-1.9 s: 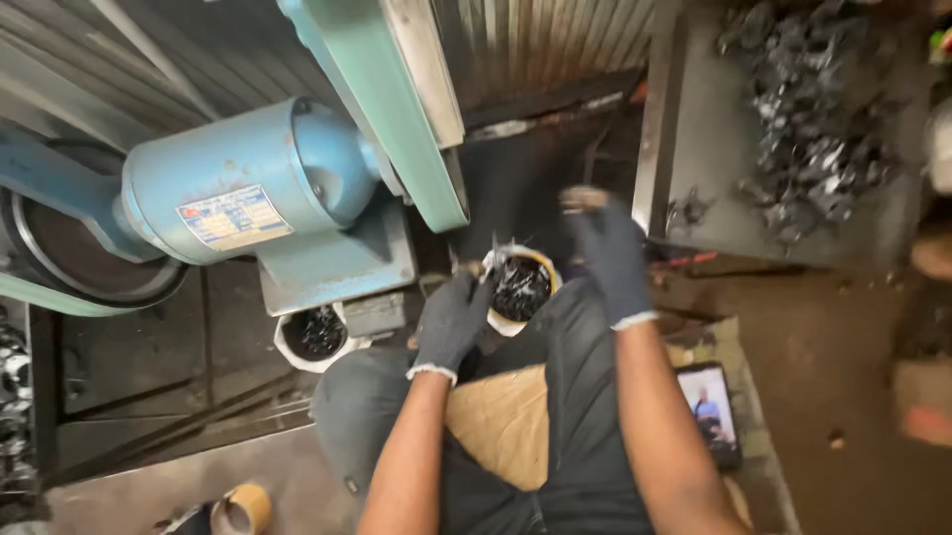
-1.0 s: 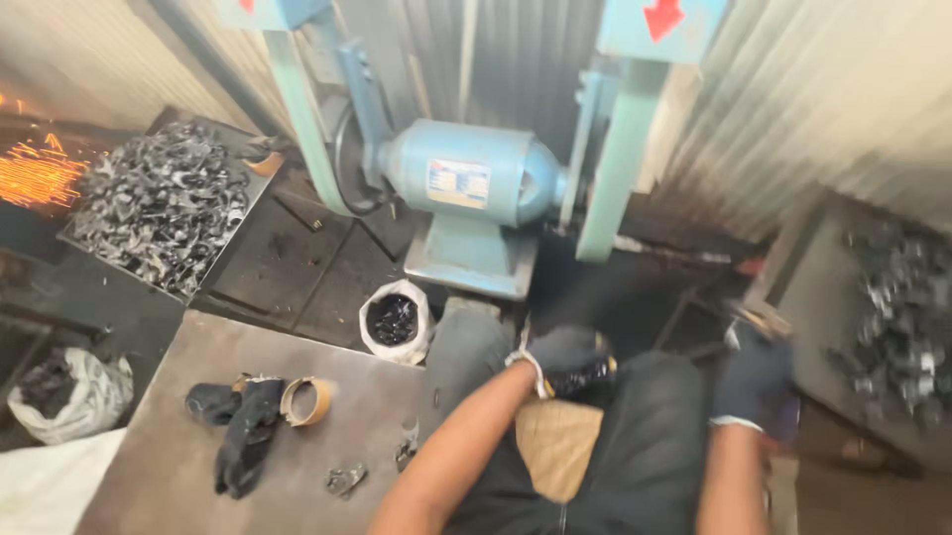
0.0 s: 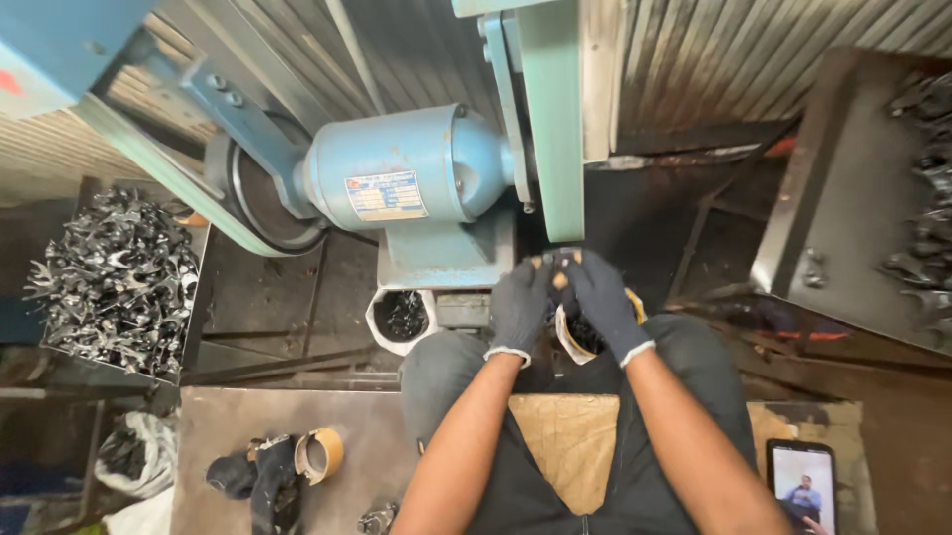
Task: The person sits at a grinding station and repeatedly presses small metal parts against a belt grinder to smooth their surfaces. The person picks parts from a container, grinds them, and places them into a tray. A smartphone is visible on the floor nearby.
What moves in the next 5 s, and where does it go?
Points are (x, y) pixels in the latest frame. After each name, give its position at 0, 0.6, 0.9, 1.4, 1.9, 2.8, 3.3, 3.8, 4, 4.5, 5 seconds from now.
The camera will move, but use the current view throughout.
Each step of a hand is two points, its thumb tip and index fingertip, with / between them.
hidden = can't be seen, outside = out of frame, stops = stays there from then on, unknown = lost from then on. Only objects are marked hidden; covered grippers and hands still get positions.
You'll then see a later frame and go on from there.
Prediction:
small forked metal part: (558, 257) (636, 255) (587, 266) (620, 252) (581, 274) (589, 254) (565, 281) (565, 257) (577, 259) (613, 249) (570, 284)
left hand: (551, 261)/(539, 280) (612, 261)/(615, 252) (575, 270)/(566, 276) (603, 263)/(589, 274) (572, 274)/(573, 271) (584, 263)/(576, 270) (552, 278)/(542, 281) (557, 261)/(550, 273) (571, 270)/(564, 282) (604, 261)/(601, 272) (555, 277)/(554, 282)
right hand: (565, 266)/(564, 269) (636, 268)/(639, 256) (595, 276)/(593, 265) (620, 265)/(618, 254) (593, 280)/(598, 274) (599, 262)/(596, 260) (582, 283)/(577, 283) (577, 260)/(575, 252) (596, 264)/(591, 261) (624, 253)/(618, 250) (570, 303)/(567, 262)

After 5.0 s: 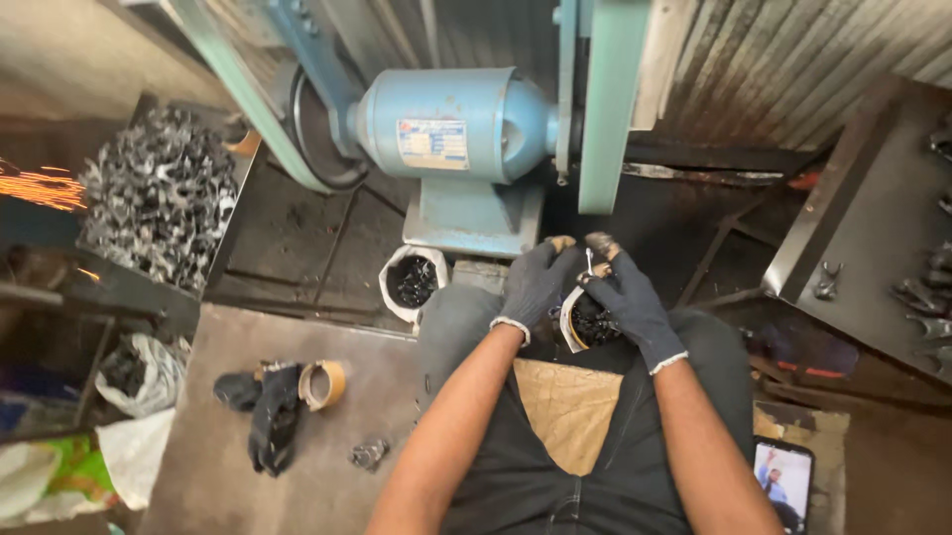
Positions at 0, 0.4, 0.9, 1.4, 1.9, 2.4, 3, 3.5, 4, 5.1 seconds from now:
small forked metal part: (589, 263) (596, 267) (605, 248) (597, 241) (603, 267) (612, 241) (629, 239) (625, 237) (625, 222) hidden
left hand: (577, 252)/(573, 260) (590, 265)/(591, 278) (595, 256)/(597, 256) (586, 246)/(578, 262) (595, 263)/(597, 280) (597, 256)/(606, 260) (614, 252)/(607, 265) (624, 261)/(618, 264) (621, 255)/(630, 242) (442, 319)/(445, 302)
right hand: (587, 280)/(590, 241) (588, 283)/(583, 258) (601, 264)/(593, 245) (589, 256)/(586, 239) (598, 293)/(592, 255) (604, 255)/(593, 240) (632, 243)/(636, 223) (638, 241)/(636, 224) (632, 216)/(628, 203) (386, 245)/(387, 234)

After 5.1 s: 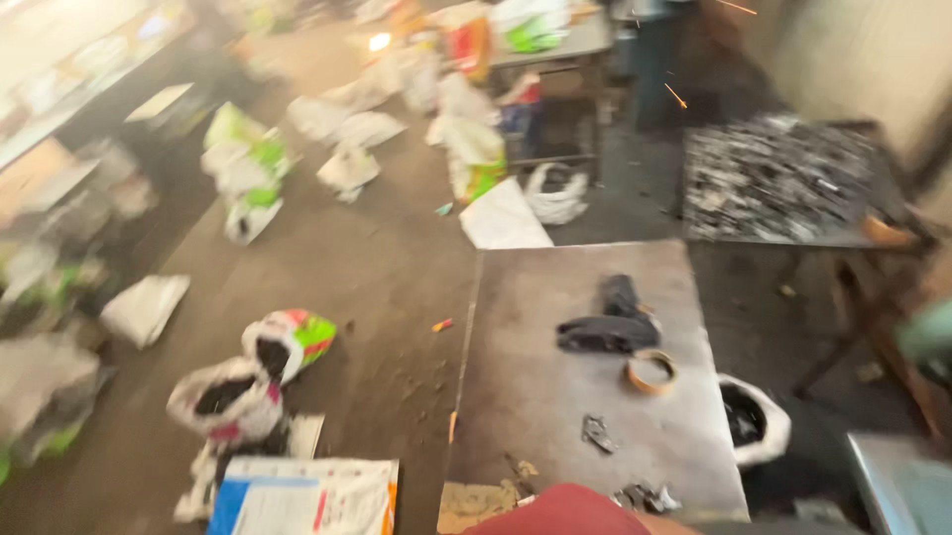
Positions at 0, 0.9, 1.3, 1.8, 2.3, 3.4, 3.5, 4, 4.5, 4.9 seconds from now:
right hand: (919, 465)/(929, 460) outside outside outside outside outside outside outside outside outside

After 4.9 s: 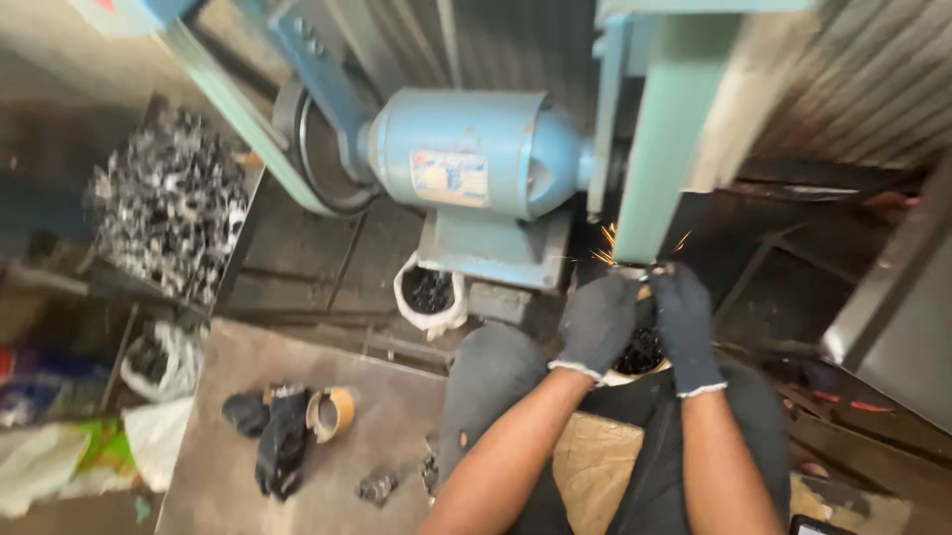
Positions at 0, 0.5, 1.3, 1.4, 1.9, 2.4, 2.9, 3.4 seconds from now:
small forked metal part: (638, 272) (682, 281) (624, 287) (626, 279) (635, 295) (630, 271) (624, 279) (643, 287)
left hand: (632, 283)/(626, 292) (659, 285)/(652, 283) (614, 288)/(623, 296) (609, 287)/(617, 291) (623, 302)/(614, 307) (620, 281)/(609, 275) (612, 290)/(624, 293) (629, 297)/(624, 299)
right hand: (655, 278)/(653, 275) (681, 292)/(683, 273) (619, 300)/(611, 279) (618, 292)/(609, 277) (629, 321)/(627, 277) (620, 296)/(619, 267) (619, 299)/(610, 279) (640, 305)/(643, 277)

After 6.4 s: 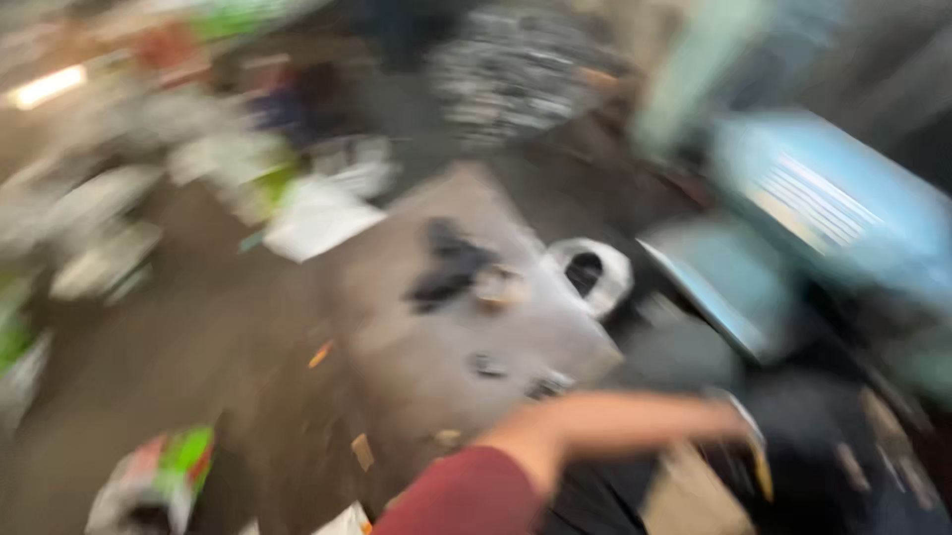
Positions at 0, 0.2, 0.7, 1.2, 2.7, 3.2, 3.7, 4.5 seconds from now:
small forked metal part: hidden (905, 423) (854, 405) (896, 442) (866, 427) (862, 413) (839, 391) (892, 428)
left hand: (861, 426)/(867, 420) (850, 416)/(839, 409) (843, 387)/(821, 390) (891, 427)/(853, 422) (860, 408)/(827, 415) (843, 405)/(843, 399) (838, 389)/(811, 389) (870, 424)/(847, 424)

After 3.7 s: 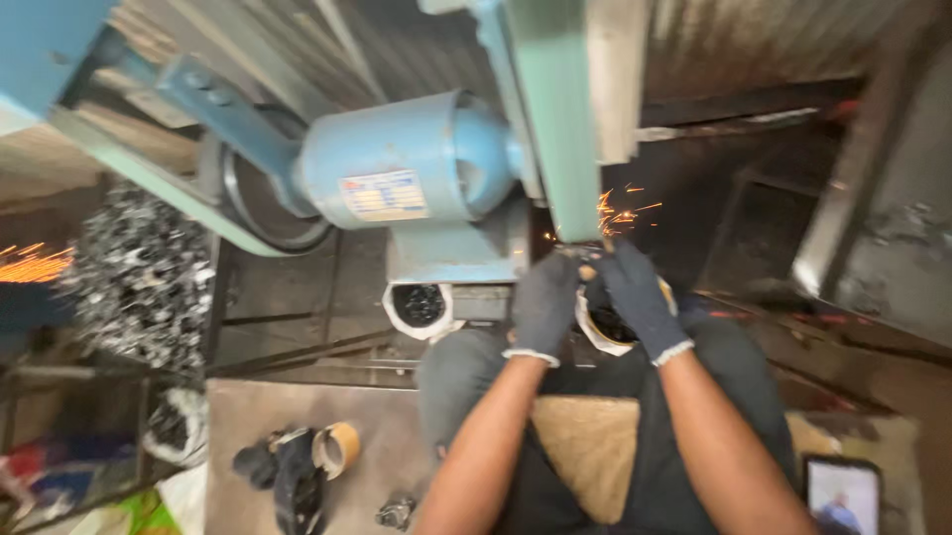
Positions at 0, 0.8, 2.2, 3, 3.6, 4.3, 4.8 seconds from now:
small forked metal part: (583, 251) (628, 240) (594, 250) (597, 246) (593, 257) (615, 263) (618, 235)
left hand: (576, 259)/(570, 269) (615, 255)/(611, 264) (588, 262)/(592, 259) (588, 258)/(584, 261) (583, 267)/(594, 264) (606, 271)/(598, 281) (604, 262)/(618, 252)
right hand: (600, 256)/(604, 245) (636, 239)/(631, 233) (593, 260)/(583, 248) (594, 275)/(587, 244) (586, 270)/(581, 259) (623, 260)/(629, 234) (637, 229)/(640, 211)

